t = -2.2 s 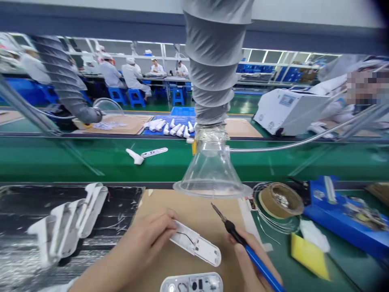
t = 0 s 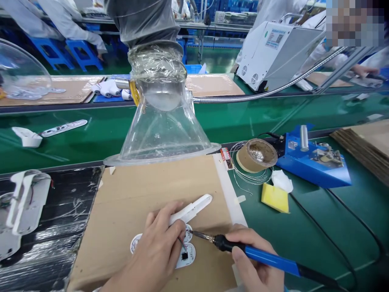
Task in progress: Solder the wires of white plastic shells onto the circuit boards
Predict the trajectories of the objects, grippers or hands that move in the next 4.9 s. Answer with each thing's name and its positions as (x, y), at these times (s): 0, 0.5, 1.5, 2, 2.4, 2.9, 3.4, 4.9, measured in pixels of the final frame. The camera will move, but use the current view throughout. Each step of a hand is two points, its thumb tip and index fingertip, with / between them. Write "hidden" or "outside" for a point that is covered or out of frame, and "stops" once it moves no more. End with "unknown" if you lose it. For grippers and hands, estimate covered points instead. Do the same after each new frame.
blue soldering iron: (258, 255) (258, 254) (254, 248) (249, 247) (251, 246) (248, 249) (244, 252) (245, 253)
white plastic shell with wires: (188, 212) (189, 211) (179, 206) (177, 209) stops
left hand: (170, 231)/(181, 239) (171, 230)/(181, 240) (164, 227)/(174, 234) (165, 235)/(172, 242) (167, 226)/(174, 236) (167, 226)/(171, 239) stops
right hand: (231, 242)/(226, 241) (231, 242)/(227, 240) (230, 238)/(226, 234) (227, 236)/(223, 234) (227, 237)/(224, 234) (225, 242)/(221, 237) (219, 244)/(215, 243) (221, 245)/(217, 243)

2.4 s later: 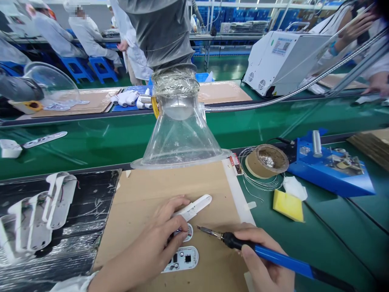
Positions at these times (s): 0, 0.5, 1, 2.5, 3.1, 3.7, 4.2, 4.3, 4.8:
blue soldering iron: (264, 252) (260, 255) (256, 258) (258, 259) (252, 259) (260, 260) (253, 261) (253, 261) (253, 267)
right hand: (239, 241)/(235, 239) (237, 246)/(233, 242) (231, 248)/(226, 247) (233, 249)/(229, 247) (228, 247)/(223, 246) (235, 250)/(230, 248) (230, 249)/(225, 248) (229, 249)/(225, 248) (231, 255)/(226, 253)

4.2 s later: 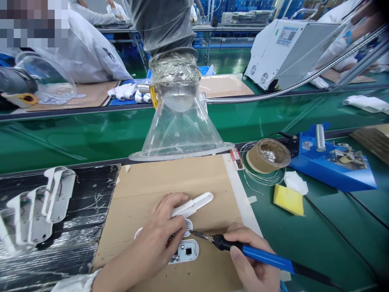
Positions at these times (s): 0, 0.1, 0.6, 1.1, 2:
blue soldering iron: (253, 253) (253, 254) (254, 259) (248, 270) (247, 273)
right hand: (231, 242)/(225, 241) (229, 242)/(225, 241) (231, 248)/(227, 245) (226, 257)/(221, 256) (226, 261)/(221, 257)

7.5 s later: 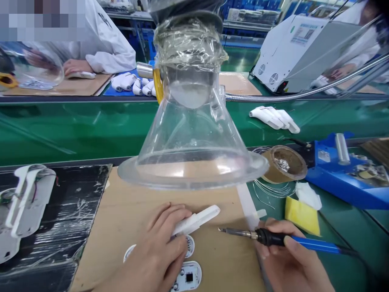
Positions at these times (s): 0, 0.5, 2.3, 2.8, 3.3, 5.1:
blue soldering iron: (295, 242) hidden (311, 245) (350, 208) (354, 215) hidden
white plastic shell with wires: (192, 222) (195, 223) outside stops
white oval circuit board: (170, 279) (170, 279) (170, 279) (170, 279) (159, 284) (167, 223)
left hand: (180, 241)/(183, 257) (184, 244)/(195, 235) unknown

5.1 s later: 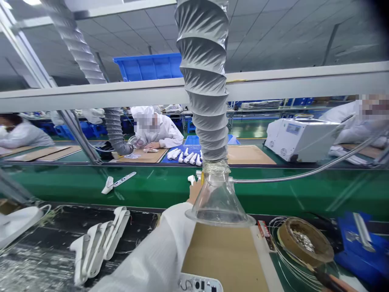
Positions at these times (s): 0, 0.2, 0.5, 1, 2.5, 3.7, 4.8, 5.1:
bunch of white plastic shells: hidden (181, 191) (135, 234) (139, 231) (131, 244) stops
white plastic shell with wires: hidden hidden (147, 249) hidden (204, 238) (220, 249) (222, 256) (222, 256)

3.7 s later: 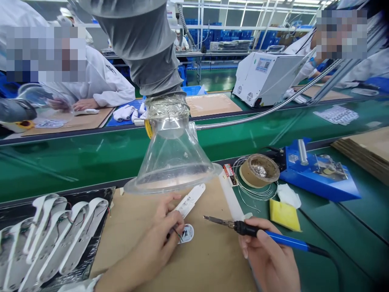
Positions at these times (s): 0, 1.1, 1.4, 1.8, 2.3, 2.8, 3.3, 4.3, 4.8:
blue soldering iron: (272, 237) (251, 248) (253, 248) (250, 248) (254, 247) (258, 248) (259, 250) (255, 259) (255, 260)
white plastic shell with wires: (185, 204) (189, 208) (189, 209) (189, 209) (188, 208) (190, 210) (191, 212) (193, 214) (194, 215)
left hand: (176, 223)/(180, 234) (176, 232)/(183, 237) (177, 232)/(183, 238) (175, 233)/(182, 240) (177, 232)/(185, 236) (179, 236)/(188, 243) (180, 231)/(184, 242) (181, 230)/(189, 240) (181, 231)/(188, 241)
right hand: (257, 228)/(245, 224) (227, 237)/(224, 237) (229, 237)/(226, 236) (226, 236)/(223, 236) (232, 235)/(228, 235) (236, 235)/(230, 234) (237, 238)/(232, 236) (232, 247)/(228, 247) (233, 248)/(227, 249)

